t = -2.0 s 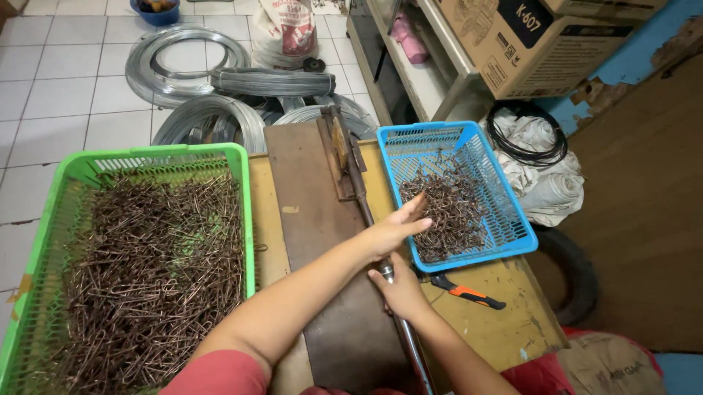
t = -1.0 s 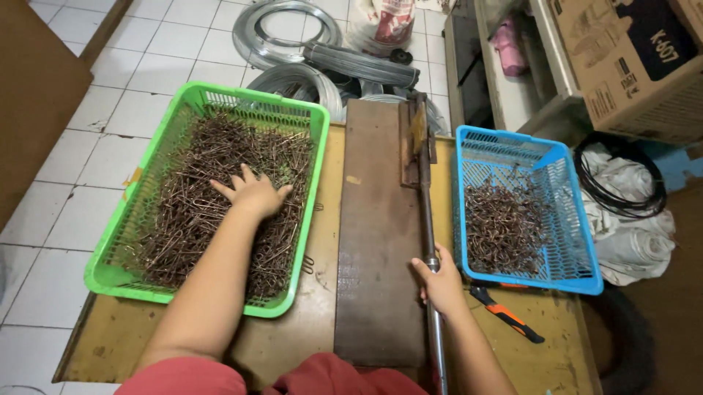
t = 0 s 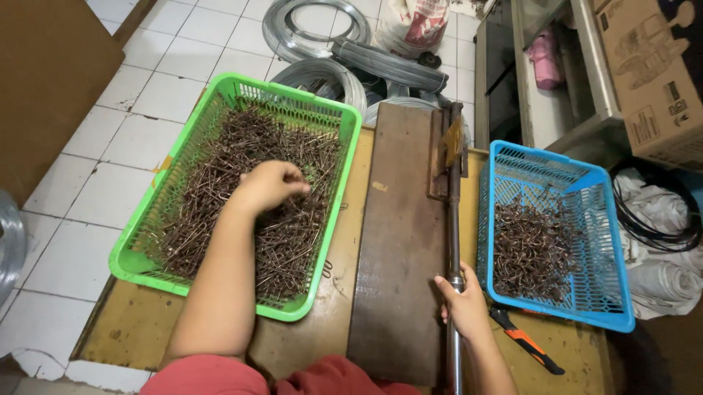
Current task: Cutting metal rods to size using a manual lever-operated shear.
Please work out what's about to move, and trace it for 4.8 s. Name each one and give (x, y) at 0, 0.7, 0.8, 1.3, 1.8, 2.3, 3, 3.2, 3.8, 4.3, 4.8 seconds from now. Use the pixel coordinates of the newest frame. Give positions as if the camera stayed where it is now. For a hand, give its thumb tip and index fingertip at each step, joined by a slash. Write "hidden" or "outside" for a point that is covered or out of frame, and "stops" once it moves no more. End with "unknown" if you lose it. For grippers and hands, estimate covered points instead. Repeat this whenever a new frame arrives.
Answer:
long metal shear lever: (456, 283) (456, 282) (455, 282) (454, 286) (451, 283) (487, 266) (475, 271) (474, 272) (462, 283) stops
small bent copper-colored rods: (299, 184) (309, 155) (305, 152) (289, 149) (313, 153) (418, 166) (433, 157) (437, 156) stops
left hand: (313, 188)/(306, 187) (306, 149)/(316, 149) (300, 145)/(309, 144) (288, 156)/(295, 141) (317, 155)/(316, 147) (413, 171)/(416, 166) (429, 163)/(433, 145) (432, 162)/(430, 142) (433, 163)/(430, 143) stops
right hand: (437, 278)/(451, 264) (438, 279)/(449, 263) (438, 278)/(448, 265) (439, 282)/(460, 247) (435, 280)/(457, 247) (469, 269)/(488, 231) (457, 274)/(479, 239) (456, 275)/(479, 240) (446, 283)/(464, 250) (446, 282)/(463, 252) (441, 280)/(459, 252)

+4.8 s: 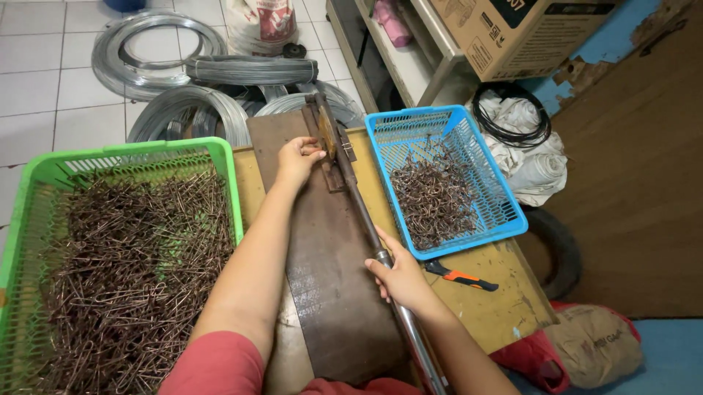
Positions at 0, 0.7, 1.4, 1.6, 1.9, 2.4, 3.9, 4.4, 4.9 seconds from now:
left hand: (326, 152)/(317, 137) (430, 214)/(424, 167) (431, 216)/(424, 179) (428, 220)/(423, 184) (427, 217)/(422, 183) (423, 214)/(420, 179) (314, 154)/(316, 148) stops
right hand: (368, 263)/(374, 229) (368, 260)/(379, 230) (363, 259)/(370, 263) (366, 248)/(375, 251) (367, 253)/(376, 251) (368, 256)/(373, 244) (367, 265)/(375, 247) (368, 261)/(375, 229) (364, 263)/(370, 233)

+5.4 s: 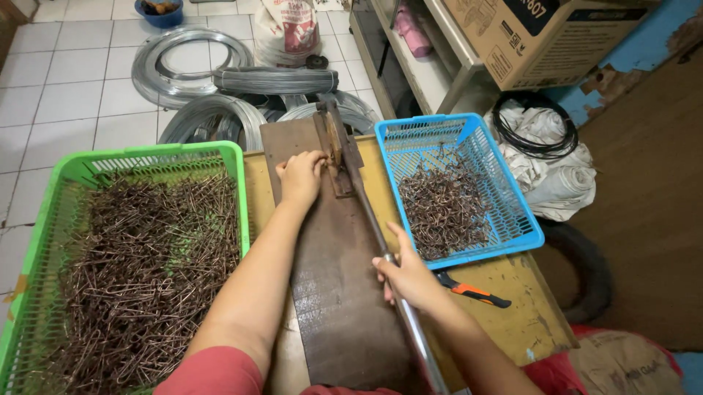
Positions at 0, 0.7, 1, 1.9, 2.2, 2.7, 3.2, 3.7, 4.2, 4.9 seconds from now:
long metal shear lever: (389, 260) (395, 245) (389, 266) (380, 265) (381, 265) (384, 262) (390, 256) stops
small bent copper-colored rods: (332, 158) (337, 175) (336, 170) hidden hidden hidden hidden hidden hidden hidden
left hand: (322, 161)/(325, 159) (323, 173)/(327, 172) (324, 165)/(326, 165) (426, 229)/(426, 209) (425, 240)/(428, 222) (338, 197)/(338, 187) (220, 221)/(201, 211) (212, 222)/(197, 210) (213, 212)/(212, 205) (238, 217)/(231, 218)
right hand: (376, 261)/(389, 224) (379, 252)/(393, 210) (374, 270)/(388, 232) (370, 262)/(376, 249) (379, 268)/(374, 243) (370, 266)/(370, 254) stops

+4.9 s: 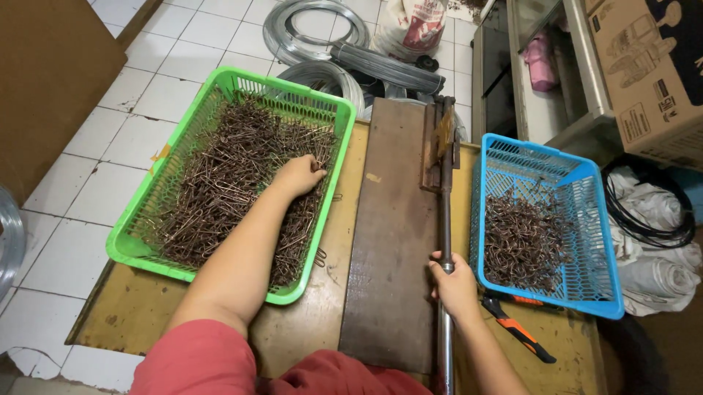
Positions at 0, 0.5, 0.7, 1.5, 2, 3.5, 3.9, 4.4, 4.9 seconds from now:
long metal shear lever: (447, 264) (447, 266) (445, 265) (444, 264) (443, 264) (444, 269) (466, 248) (471, 229) (458, 235)
small bent copper-colored rods: hidden hidden (313, 160) (302, 152) (305, 148) (299, 140) (368, 135) (419, 149) (427, 150)
left hand: (324, 172)/(316, 172) (319, 171)/(316, 170) (314, 163)/(313, 158) (300, 157)/(301, 154) (303, 157)/(303, 152) (289, 136)/(286, 145) (362, 129)/(359, 129) (407, 140)/(404, 141) (420, 145)/(415, 148)
right hand: (430, 265)/(431, 258) (429, 265)/(430, 258) (429, 265)/(431, 258) (428, 267)/(430, 261) (429, 266)/(429, 261) (431, 265)/(445, 247) (454, 250)/(470, 221) (457, 233)/(472, 202) (442, 240)/(460, 210)

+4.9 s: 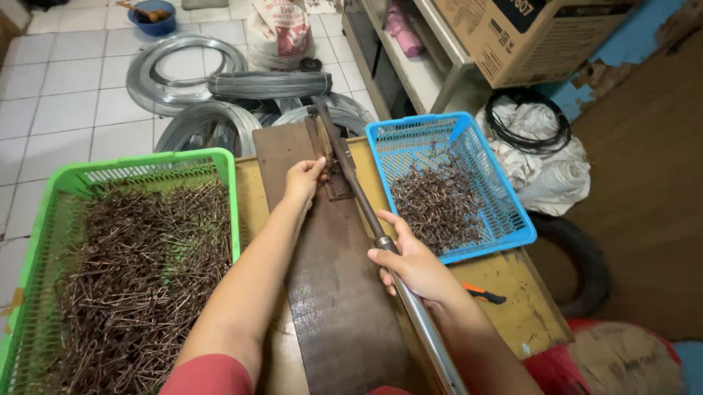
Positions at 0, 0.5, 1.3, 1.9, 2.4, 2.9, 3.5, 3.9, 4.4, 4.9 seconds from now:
long metal shear lever: (384, 244) (386, 261) (390, 258) (383, 262) (386, 261) (386, 257) (382, 257) stops
left hand: (325, 157)/(323, 161) (327, 167)/(327, 165) (325, 166)/(327, 163) (329, 166)/(331, 162) (321, 162)/(315, 150) (427, 215)/(422, 176) (421, 218)/(419, 182) (416, 219)/(420, 185) stops
right hand: (371, 256)/(377, 217) (370, 262)/(381, 234) (375, 262)/(383, 232) (368, 263)/(376, 231) (372, 262)/(378, 229) (366, 260)/(380, 235) (370, 259)/(380, 244) (374, 261)/(377, 254) stops

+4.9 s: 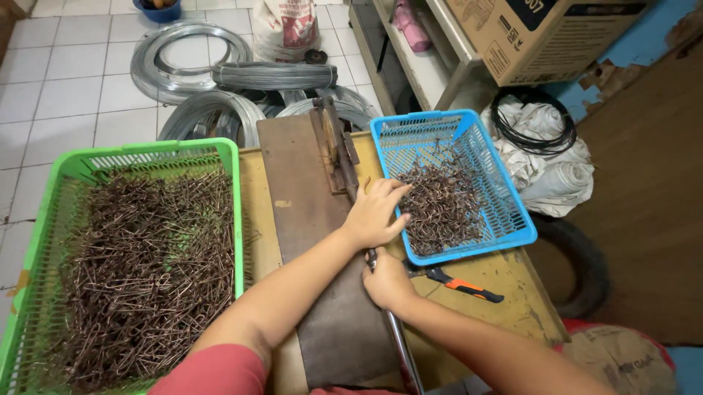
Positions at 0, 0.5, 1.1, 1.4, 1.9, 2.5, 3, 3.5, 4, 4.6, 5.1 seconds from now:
long metal shear lever: (371, 259) (375, 265) (373, 267) (373, 266) (374, 269) (381, 245) (384, 242) (384, 249) (379, 263) (375, 265) (375, 268)
small bent copper-colored rods: (335, 156) (328, 156) (329, 157) (328, 157) (329, 158) (329, 162) (335, 171) (328, 152) (325, 146) (321, 155) (321, 156)
left hand: (407, 220)/(410, 188) (320, 174)/(319, 154) (321, 161)/(324, 157) (320, 160)/(323, 157) (320, 161)/(324, 157) (321, 163)/(323, 158) (325, 168)/(329, 165) (316, 147)/(319, 146) (312, 141)/(314, 143) stops
right hand: (368, 265)/(370, 259) (359, 268)/(367, 260) (355, 272)/(361, 279) (356, 271)/(360, 277) (357, 273)/(371, 284) (379, 246)/(370, 258) (382, 242)/(371, 254) (380, 249)/(373, 261) (367, 264)/(369, 275) (361, 275)/(374, 263) (362, 275)/(374, 266)

